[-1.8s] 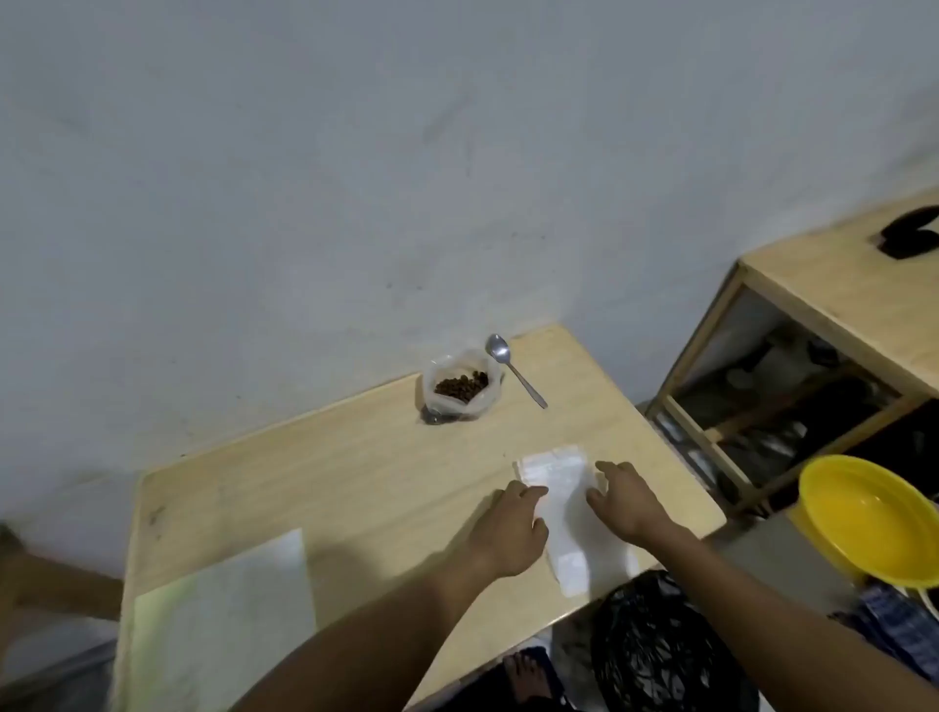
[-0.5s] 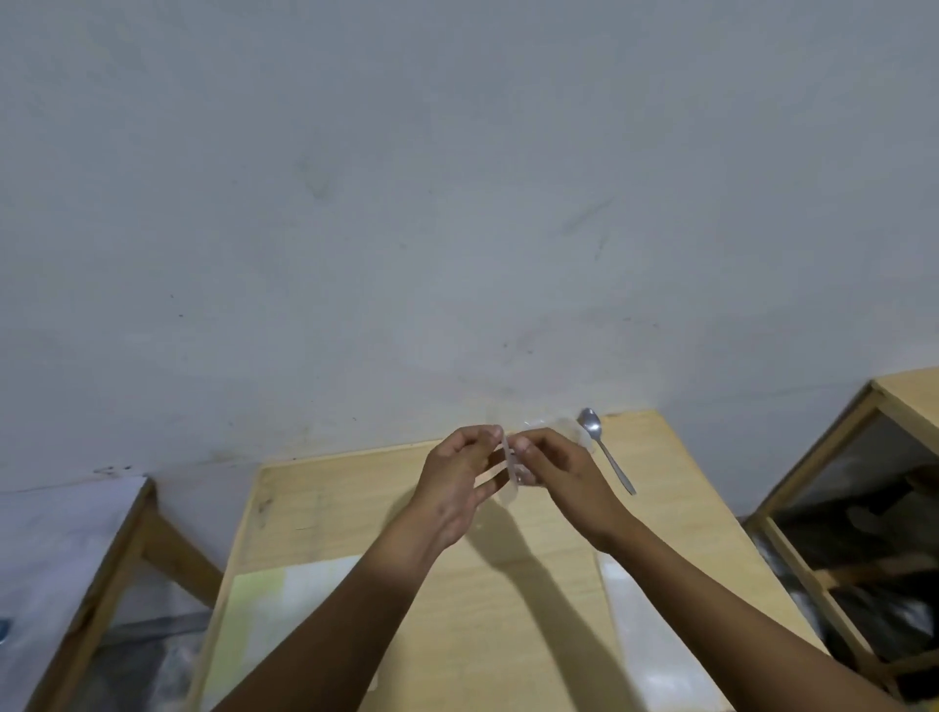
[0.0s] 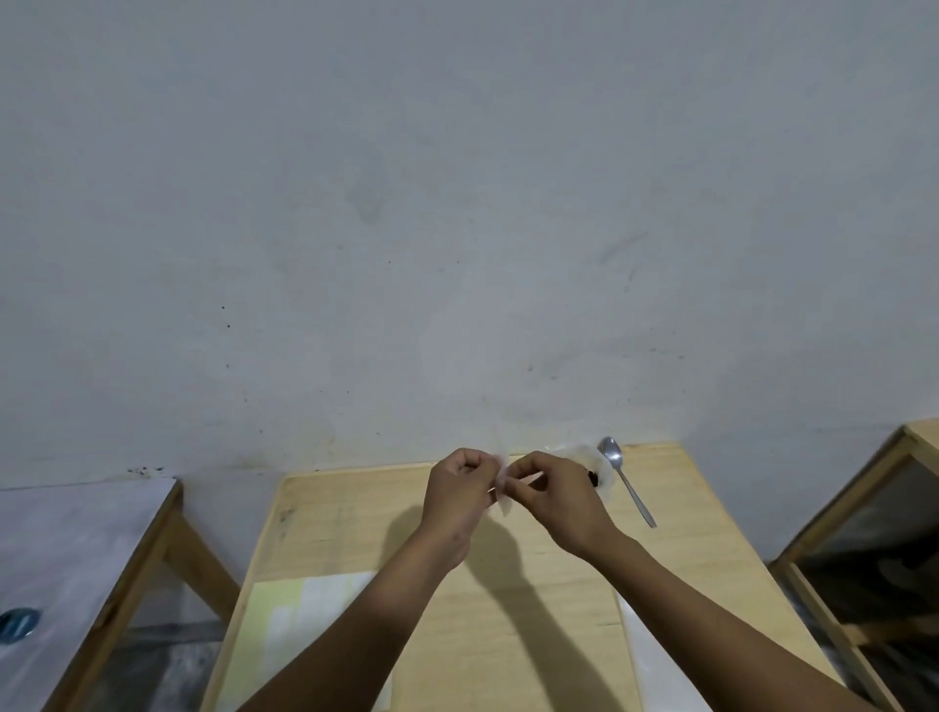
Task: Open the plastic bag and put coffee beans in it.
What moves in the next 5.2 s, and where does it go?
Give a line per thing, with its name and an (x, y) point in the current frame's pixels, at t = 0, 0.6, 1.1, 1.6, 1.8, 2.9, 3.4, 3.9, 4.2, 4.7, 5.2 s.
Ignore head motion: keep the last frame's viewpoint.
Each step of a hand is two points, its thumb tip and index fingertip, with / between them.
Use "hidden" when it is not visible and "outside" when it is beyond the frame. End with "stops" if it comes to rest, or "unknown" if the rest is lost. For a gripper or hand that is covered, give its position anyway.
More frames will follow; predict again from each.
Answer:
metal spoon: (624, 477) (624, 477) (624, 477) (624, 477) (624, 477) (624, 467) (641, 471) (613, 438) (607, 424) (601, 472) (604, 493)
clear zip plastic bag: (502, 477) (516, 475) (512, 502) (514, 523) (523, 510) (553, 514) (547, 517) (528, 507) (516, 508) (506, 512) (514, 522)
left hand: (494, 466)/(498, 466) (519, 467)/(521, 488) (502, 508)/(492, 499) (500, 506)/(498, 483) (523, 499)/(514, 452) (569, 520)/(543, 483) (563, 520)/(535, 482) (544, 510)/(521, 470) (534, 513)/(511, 473) (519, 519)/(497, 480) (526, 535)/(506, 494)
right hand: (504, 479)/(508, 484) (525, 476)/(527, 487) (544, 481)/(541, 482) (544, 486)/(527, 483) (556, 484)/(539, 480) (632, 482)/(633, 495) (654, 487)/(653, 485) (641, 444)/(634, 441) (634, 417)/(639, 421) (624, 469)/(611, 467) (614, 496)/(604, 493)

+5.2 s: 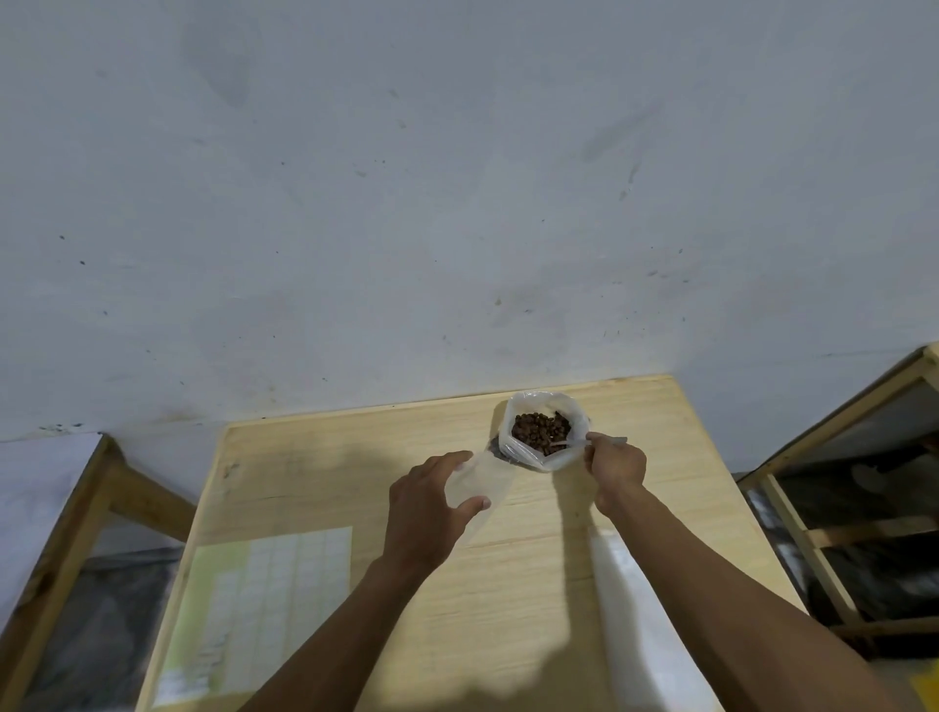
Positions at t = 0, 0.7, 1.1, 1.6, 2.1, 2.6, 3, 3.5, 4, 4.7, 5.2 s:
metal spoon: (582, 440) (575, 417) (547, 434) (572, 396) (562, 428) (570, 439) (570, 420) (531, 422) (571, 434) (539, 583) (530, 592)
clear zip plastic bag: (475, 484) (481, 450) (493, 452) (462, 461) (453, 469) (461, 471) (467, 450) (468, 446) (455, 463) (449, 518) (462, 532)
left hand: (488, 500)/(468, 453) (496, 458)/(473, 417) (510, 463)/(487, 416) (480, 477)/(450, 434) (465, 481)/(433, 437) (473, 485)/(444, 441) (482, 466)/(453, 424) (480, 456)/(456, 412) (475, 465)/(447, 426) (471, 496)/(429, 459) (491, 506)/(446, 459)
right hand: (593, 441)/(582, 438) (619, 413)/(601, 409) (569, 423)/(548, 425) (618, 384)/(599, 382) (591, 437)/(575, 431) (605, 450)/(590, 440) (614, 430)/(599, 421) (573, 418)/(557, 414) (624, 426)/(603, 426) (573, 552)/(578, 554) (498, 495)/(486, 503)

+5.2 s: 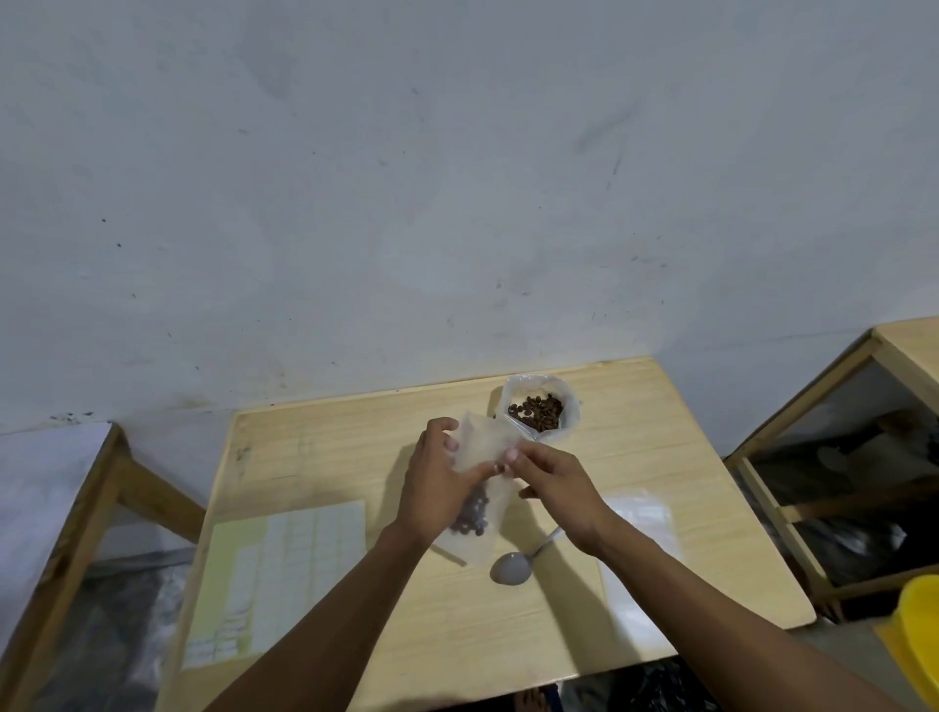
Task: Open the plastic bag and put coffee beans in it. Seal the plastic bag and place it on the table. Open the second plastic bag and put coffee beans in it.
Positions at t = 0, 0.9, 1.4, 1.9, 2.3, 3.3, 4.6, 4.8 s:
clear zip plastic bag: (475, 490) (471, 490) (454, 496) (429, 538) (413, 566) (432, 576) stops
clear zip plastic bag: (643, 577) (643, 577) (643, 577) (643, 577) (643, 577) (646, 569) (504, 429) (496, 446)
left hand: (501, 464)/(458, 426) (457, 439)/(457, 446) (432, 445)/(430, 457) (401, 538)/(393, 495) (404, 566)/(378, 530) (626, 573)/(618, 545) (496, 408)/(505, 422) (489, 426)/(493, 430)
right hand: (508, 452)/(498, 460) (479, 445)/(481, 445) (482, 444)/(485, 454) (457, 480)/(462, 469) (446, 572)/(454, 559) (672, 560)/(673, 551) (501, 426)/(504, 424) (501, 432)/(500, 432)

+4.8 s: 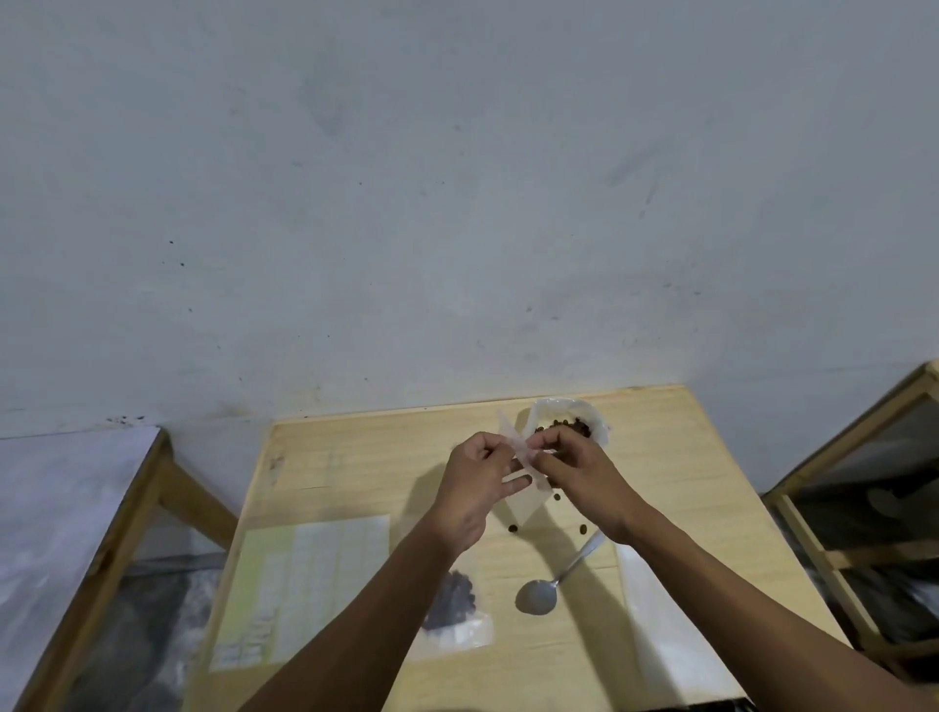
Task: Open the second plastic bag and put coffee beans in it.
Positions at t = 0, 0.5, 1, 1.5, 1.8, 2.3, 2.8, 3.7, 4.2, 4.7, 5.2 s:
metal spoon: (559, 577) (559, 577) (559, 577) (559, 577) (559, 577) (559, 577) (559, 577) (589, 469) (605, 411) (601, 454) (598, 431)
clear zip plastic bag: (522, 467) (525, 451) (511, 452) (507, 459) (531, 464) (533, 464) (537, 483) (487, 478) (501, 466) (508, 454) (516, 448)
left hand: (515, 446)/(520, 450) (519, 441)/(522, 449) (508, 466)/(511, 470) (501, 468)/(486, 426) (509, 454)/(505, 439) (545, 475)/(516, 424) (526, 489)/(507, 440) (481, 482)/(456, 434) (495, 477)/(471, 429) (498, 486)/(475, 441) (506, 480)/(483, 434)
right hand: (528, 454)/(527, 453) (532, 459)/(537, 473) (527, 475)/(532, 493) (541, 447)/(534, 447) (558, 427)/(545, 427) (563, 436)/(555, 434) (576, 472)/(566, 469) (609, 480)/(594, 472) (641, 398)/(630, 390) (626, 449)/(616, 447) (641, 431)/(630, 422)

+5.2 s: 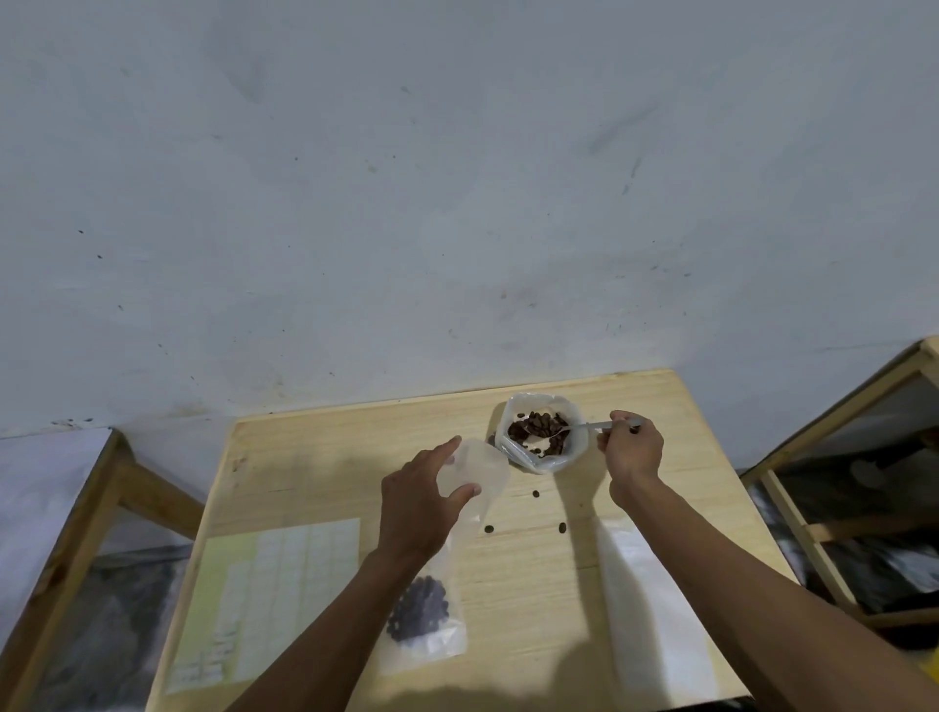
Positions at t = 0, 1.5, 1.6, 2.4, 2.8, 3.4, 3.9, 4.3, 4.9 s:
metal spoon: (578, 426) (591, 425) (593, 436) (557, 450) (550, 455) (579, 436) (531, 477) (554, 449) (575, 557)
clear zip plastic bag: (471, 480) (455, 513) (451, 514) (449, 502) (458, 500) (488, 496) (492, 514) (479, 523) (460, 553)
left hand: (479, 486)/(453, 436) (466, 498)/(440, 456) (461, 500)/(433, 458) (457, 491)/(430, 450) (467, 495)/(440, 449) (496, 477)/(472, 434) (507, 488)/(480, 439) (494, 499)/(467, 451) (475, 523)/(446, 479)
right hand: (624, 426)/(612, 416) (635, 421)/(623, 410) (632, 437)/(619, 423) (584, 444)/(572, 449) (579, 459)/(568, 455) (636, 433)/(619, 424) (559, 459)/(543, 455) (610, 424)/(591, 421) (625, 535)/(623, 536)

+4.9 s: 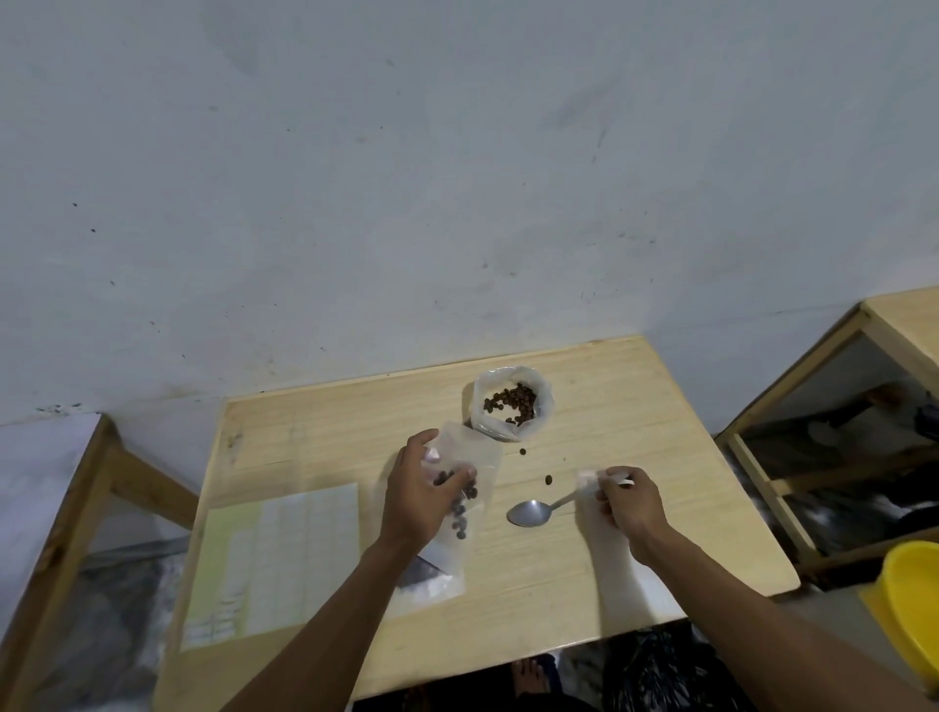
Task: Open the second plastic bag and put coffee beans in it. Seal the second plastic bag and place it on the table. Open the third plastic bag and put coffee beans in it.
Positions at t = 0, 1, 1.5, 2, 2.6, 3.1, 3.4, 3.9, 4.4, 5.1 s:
clear zip plastic bag: (458, 493) (461, 505) (426, 530) (403, 557) (424, 548) stops
clear zip plastic bag: (631, 561) (631, 561) (631, 561) (631, 561) (631, 561) (631, 561) (640, 534) (644, 454) (517, 399) (467, 414)
left hand: (469, 471)/(441, 434) (448, 450)/(451, 464) (410, 466)/(417, 482) (376, 512)/(380, 496) (404, 500)/(402, 468) (606, 544)/(611, 527) (617, 557)/(617, 531) (608, 462)/(618, 454) (510, 384)/(515, 393) (471, 418)/(467, 443)
right hand: (606, 480)/(604, 483) (473, 452)/(484, 457) (430, 465)/(441, 476) (420, 487)/(434, 506) (497, 469)/(492, 451) (651, 528)/(666, 519) (650, 524)/(664, 516) (666, 442)/(670, 437) (530, 412)/(519, 396) (486, 433)/(494, 445)

